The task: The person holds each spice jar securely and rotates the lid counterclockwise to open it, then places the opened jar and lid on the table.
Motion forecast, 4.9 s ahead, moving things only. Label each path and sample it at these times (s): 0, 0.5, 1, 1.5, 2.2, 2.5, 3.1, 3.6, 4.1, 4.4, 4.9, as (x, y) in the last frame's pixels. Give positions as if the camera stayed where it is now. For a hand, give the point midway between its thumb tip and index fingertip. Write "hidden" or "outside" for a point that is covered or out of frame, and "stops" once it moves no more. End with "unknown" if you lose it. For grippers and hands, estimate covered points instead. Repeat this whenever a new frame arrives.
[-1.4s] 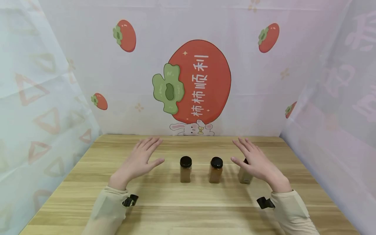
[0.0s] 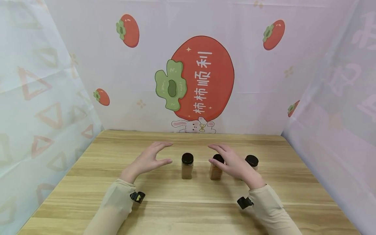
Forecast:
left hand: (172, 153) (174, 155) (176, 158) (178, 161) (181, 165) (182, 166) stops
right hand: (209, 154) (202, 156) (194, 155) (189, 156) (187, 158) stops

